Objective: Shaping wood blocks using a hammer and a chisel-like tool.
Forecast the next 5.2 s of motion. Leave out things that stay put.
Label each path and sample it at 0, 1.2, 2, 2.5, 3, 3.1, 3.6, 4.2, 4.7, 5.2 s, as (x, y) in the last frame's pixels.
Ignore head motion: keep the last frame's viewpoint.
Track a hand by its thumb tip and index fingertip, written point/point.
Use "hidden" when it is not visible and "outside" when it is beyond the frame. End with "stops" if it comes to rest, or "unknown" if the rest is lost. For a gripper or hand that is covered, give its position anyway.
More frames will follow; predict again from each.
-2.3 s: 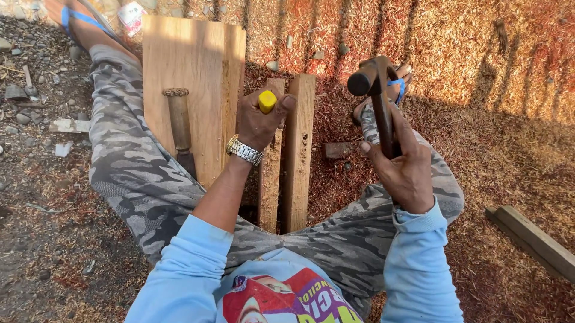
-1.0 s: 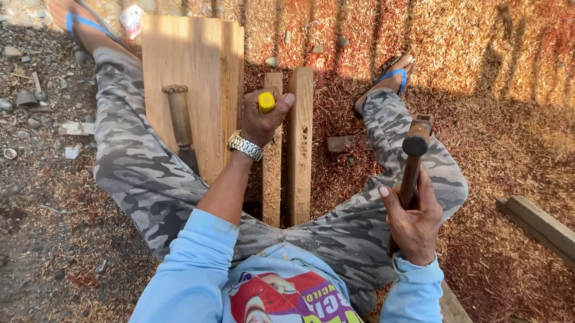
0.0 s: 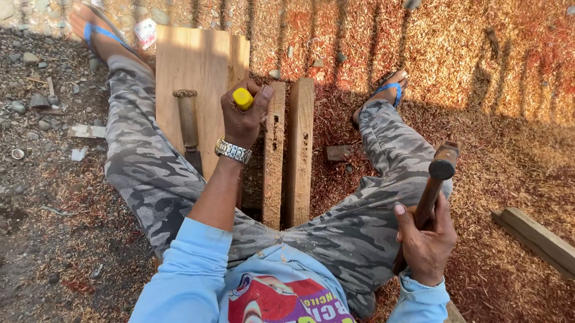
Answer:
claw hammer: (435, 187) (427, 172) (426, 183) (421, 178) (422, 169) (422, 170) (411, 167) (403, 170) (395, 163) (391, 160)
yellow-handled chisel: (243, 100) (340, 183) (343, 183) (313, 167) (277, 118) (233, 92) (162, 86) (165, 105) (167, 120) (167, 120)
left hand: (270, 90)/(259, 104) (294, 81)/(288, 94) (336, 188)/(329, 155) (306, 173)/(298, 145) (287, 124)/(263, 90) (247, 101)/(218, 62) (177, 91)/(154, 58) (206, 113)/(170, 81) (298, 209)/(293, 184) (278, 114)/(270, 85)
right hand: (398, 205)/(429, 179) (397, 201)/(420, 186) (396, 201)/(422, 185) (393, 200)/(418, 183) (398, 199)/(422, 181) (400, 199)/(423, 182) (392, 200)/(417, 182) (383, 200)/(408, 177) (377, 194)/(401, 174) (375, 194)/(399, 172)

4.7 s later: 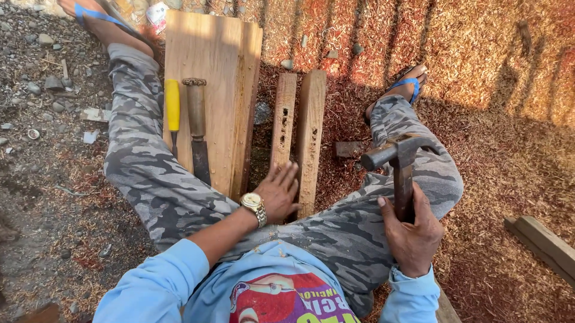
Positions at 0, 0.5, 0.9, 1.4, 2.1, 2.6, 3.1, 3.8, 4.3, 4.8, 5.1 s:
claw hammer: (402, 168) (398, 165) (392, 168) (401, 169) (404, 172) (399, 173) (400, 169) (395, 169) (392, 169) stops
wooden-handled chisel: (198, 129) (198, 129) (198, 129) (192, 124) (250, 136) (268, 153) (319, 182) (284, 164) (292, 171) (297, 165) (296, 162)
left hand: (301, 210)/(297, 183) (287, 112)/(280, 83) (268, 158)/(265, 142) (208, 133)/(185, 101) (276, 125)/(267, 114) (273, 132)/(265, 131) (285, 134)/(266, 117) (273, 139)/(262, 130) (294, 155)/(284, 153) (298, 149)/(289, 148) (298, 147)/(289, 146)

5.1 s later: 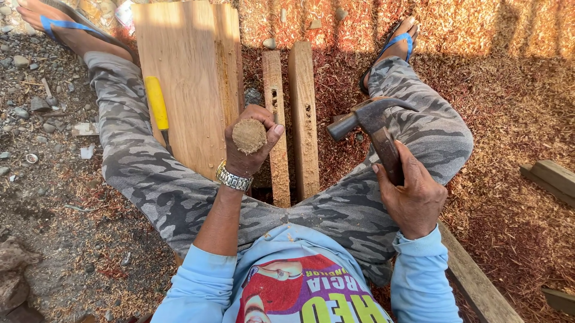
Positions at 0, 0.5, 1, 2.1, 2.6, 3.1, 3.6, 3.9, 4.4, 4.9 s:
claw hammer: (378, 134) (378, 135) (378, 136) (298, 127) (273, 139) (275, 134) (278, 130) (283, 135) (286, 127) (294, 131)
wooden-handled chisel: (252, 134) (251, 133) (251, 133) (254, 115) hidden hidden hidden hidden hidden hidden
left hand: (281, 126)/(272, 127) (281, 124)/(272, 124) (281, 123)/(272, 124) (289, 129)/(258, 107) (288, 115)/(276, 107) (292, 115)/(283, 111) (286, 114)/(292, 104) (299, 121)/(297, 110) (289, 120)/(286, 112) (296, 125)/(283, 111)
right hand: (375, 166)/(398, 139) (374, 167)/(399, 140) (374, 168)/(398, 140) (326, 167)/(332, 127) (314, 177)/(293, 142) (325, 171)/(294, 143) (329, 171)/(302, 146) (331, 172)/(303, 143) (328, 172)/(308, 145) (325, 168)/(310, 139)

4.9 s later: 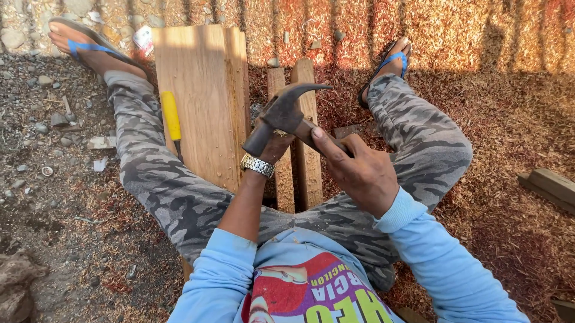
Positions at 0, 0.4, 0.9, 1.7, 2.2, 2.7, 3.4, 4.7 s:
claw hammer: (296, 124) (292, 127) (327, 141) (332, 138) (328, 140) (325, 139) (312, 139) (283, 140)
wooden-handled chisel: hidden hidden (276, 130) (256, 103) (255, 100) (254, 104) (266, 120) hidden
left hand: (297, 131)/(284, 118) (294, 129)/(289, 120) (297, 118)/(290, 113) (283, 103)/(275, 103) (283, 102)/(276, 101) (282, 106)/(275, 105) (287, 126)/(270, 112) (300, 134)/(291, 127)
right hand: (327, 160)/(312, 129) (323, 165)/(310, 131) (338, 176)/(343, 142) (340, 182)/(346, 149) (338, 183)/(344, 150) (336, 182)/(340, 150) (328, 181)/(329, 147) (320, 178)/(301, 146)

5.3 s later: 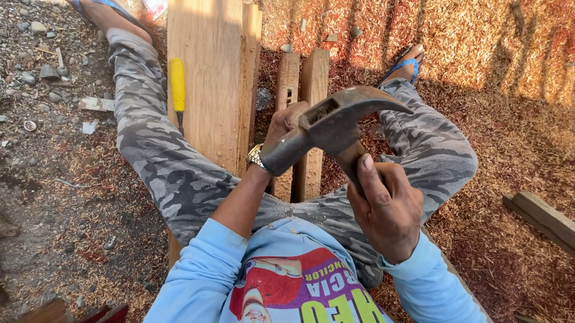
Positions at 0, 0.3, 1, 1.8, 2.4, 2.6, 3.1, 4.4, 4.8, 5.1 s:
claw hammer: (340, 139) (312, 134) (371, 169) (383, 165) (386, 166) (387, 166) (386, 166) (356, 145) (317, 120) (309, 116)
wooden-handled chisel: hidden hidden (300, 128) (270, 157) (272, 113) (273, 114) (278, 120) (281, 102) stops
left hand: (321, 134)/(314, 124) (317, 134)/(315, 122) (320, 134)/(312, 123) (294, 154)/(285, 146) (302, 111)/(291, 109) (303, 111)/(291, 111) (305, 117)/(297, 114) (307, 108)/(285, 87) (306, 113)/(303, 101) (303, 113)/(299, 96)
right hand: (347, 178)/(354, 149) (339, 180)/(333, 143) (350, 180)/(363, 155) (357, 189)/(375, 186) (353, 188)/(366, 187) (355, 189)/(368, 190) (356, 190)/(369, 191) (346, 177)/(365, 173) (335, 158)/(348, 142) (334, 163)/(346, 144)

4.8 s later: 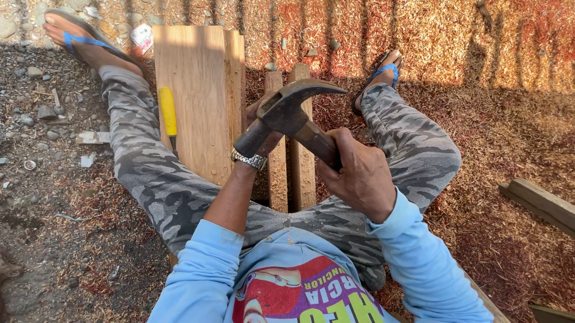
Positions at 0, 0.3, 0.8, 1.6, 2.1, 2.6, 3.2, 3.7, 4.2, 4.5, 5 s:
claw hammer: (298, 124) (290, 121) (323, 126) (321, 122) (313, 119) (290, 111) (292, 104) (309, 104) (322, 125) (330, 128) (336, 139)
wooden-handled chisel: (265, 112) (265, 114) (264, 116) (263, 107) (262, 98) hidden hidden hidden (252, 93) (267, 117) (264, 135)
left hand: (291, 118)/(287, 107) (290, 119)/(283, 103) (241, 105)/(267, 101) (284, 121)/(261, 97) (287, 114)/(268, 88) (298, 104)/(288, 94) (292, 112)/(286, 106) (300, 111)/(295, 96) (273, 88)/(265, 88) (294, 117)/(283, 108) (289, 126)/(281, 126)
right hand: (320, 158)/(331, 141) (320, 163)/(329, 143) (338, 160)/(347, 144) (338, 158)/(348, 142) (334, 155)/(343, 137) (319, 147)/(332, 132) (322, 146)/(334, 131) (326, 144)/(337, 130) (334, 161)/(343, 149) (337, 168)/(348, 154) (341, 175)/(353, 164)

